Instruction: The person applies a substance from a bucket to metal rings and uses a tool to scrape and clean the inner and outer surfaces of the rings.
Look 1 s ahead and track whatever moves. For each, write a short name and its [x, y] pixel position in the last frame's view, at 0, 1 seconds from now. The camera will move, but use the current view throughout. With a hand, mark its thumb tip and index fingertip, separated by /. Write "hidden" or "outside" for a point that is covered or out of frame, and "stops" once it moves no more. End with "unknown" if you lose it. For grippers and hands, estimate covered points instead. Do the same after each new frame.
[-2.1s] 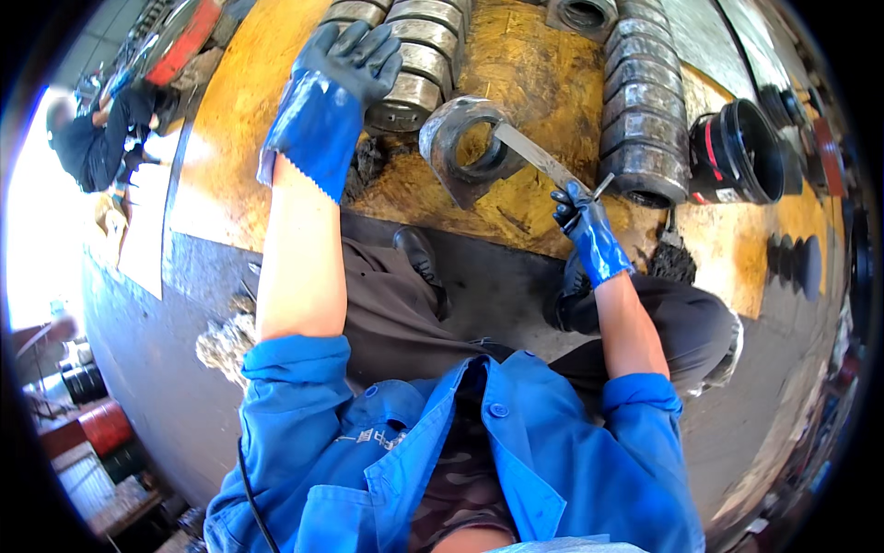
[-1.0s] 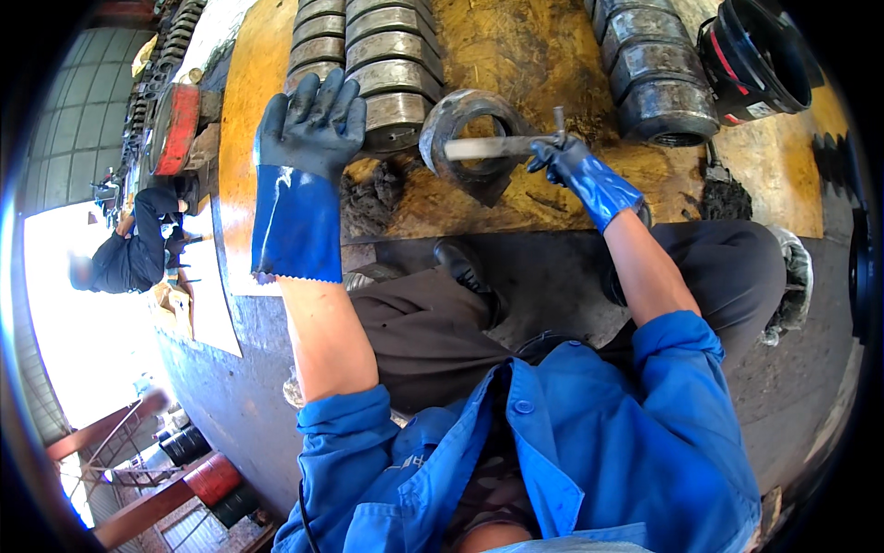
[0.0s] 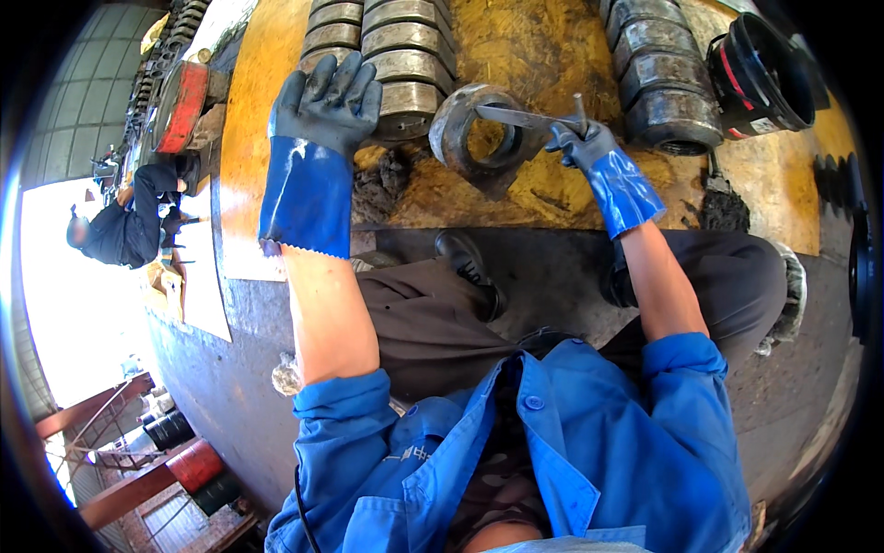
long flat metal scraper with cross pin: [533, 122] [534, 146]
right hand: [554, 127]/[548, 126] [520, 161]/[514, 146]

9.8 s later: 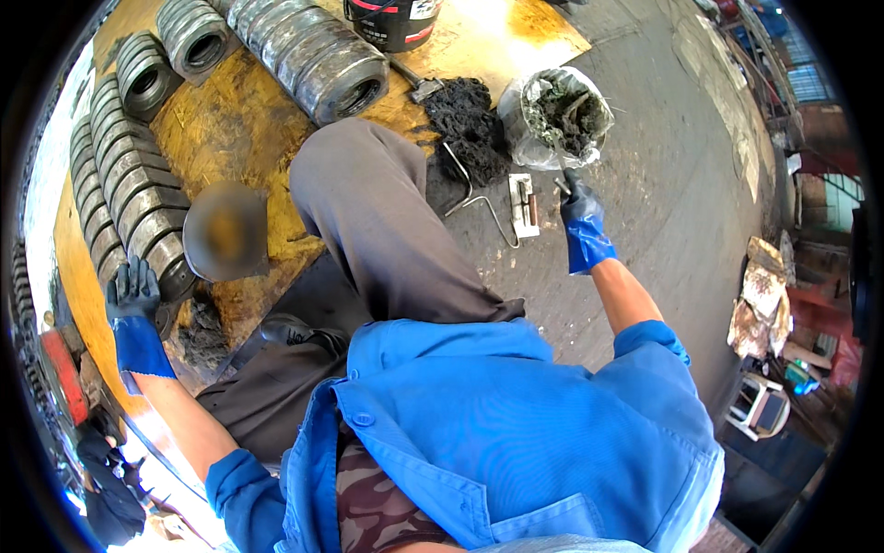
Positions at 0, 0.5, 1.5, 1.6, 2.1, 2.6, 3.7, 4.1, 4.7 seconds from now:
long flat metal scraper with cross pin: [566, 169] [595, 173] [245, 132] [260, 215] [294, 242] [285, 253] [284, 243] [275, 234] [260, 227]
left hand: [109, 287]/[119, 265] [127, 268]/[138, 248] [216, 235]/[234, 237] [243, 246]/[263, 247] [278, 243]/[295, 244] [273, 253]/[289, 250] [273, 247]/[284, 238] [273, 241]/[280, 232] [265, 230]/[274, 221]
right hand: [565, 189]/[563, 170] [606, 199]/[599, 192] [275, 145]/[267, 151] [271, 222]/[268, 222] [306, 251]/[301, 245] [293, 270]/[289, 259] [286, 256]/[281, 243] [280, 249]/[276, 243] [269, 242]/[261, 231]

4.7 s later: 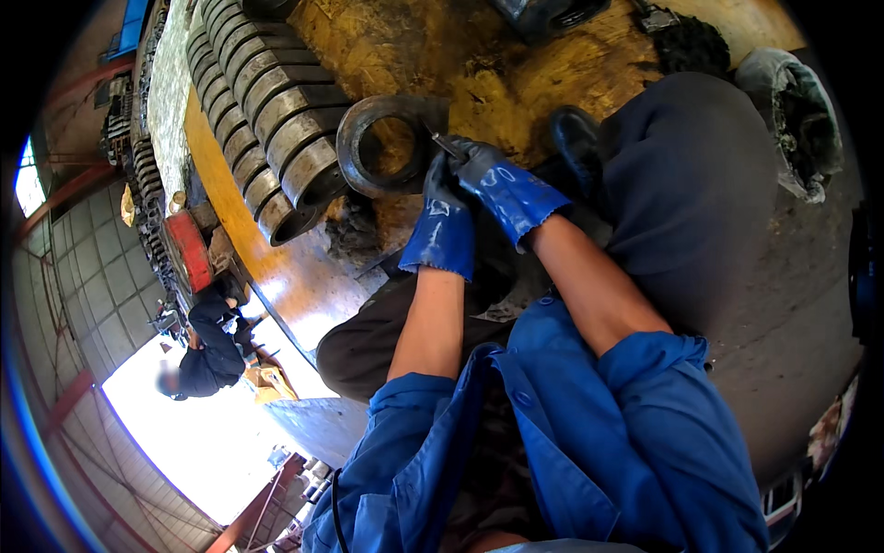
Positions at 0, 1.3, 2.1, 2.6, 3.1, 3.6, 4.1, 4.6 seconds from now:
long flat metal scraper with cross pin: [442, 141] [431, 141] [414, 130] [405, 136] [409, 128] [408, 126] [436, 131] [440, 148]
left hand: [449, 148]/[461, 138] [250, 242]/[262, 229] [259, 243]/[271, 228] [261, 246]/[272, 232] [262, 246]/[272, 234] [264, 246]/[274, 234] [265, 249]/[274, 238] [266, 241]/[276, 228]
right hand: [451, 160]/[442, 145] [434, 163]/[432, 142] [412, 147]/[406, 123] [420, 154]/[409, 126] [417, 154]/[410, 125] [424, 158]/[419, 128] [434, 150]/[432, 126] [434, 171]/[438, 145]

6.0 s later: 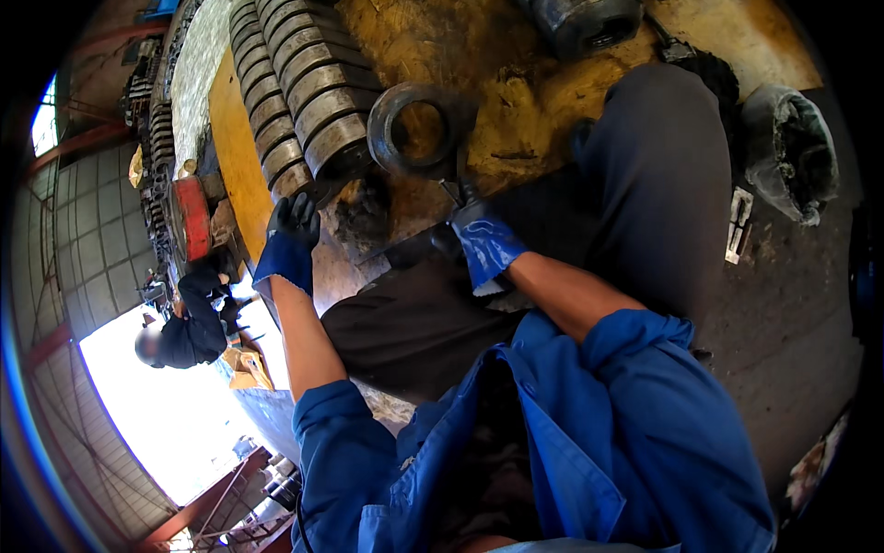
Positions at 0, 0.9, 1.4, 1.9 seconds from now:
long flat metal scraper with cross pin: [461, 174] [456, 182] [464, 160] [476, 143]
right hand: [452, 202]/[454, 195] [451, 209]/[457, 200] [467, 166]/[472, 166] [472, 157]/[475, 156]

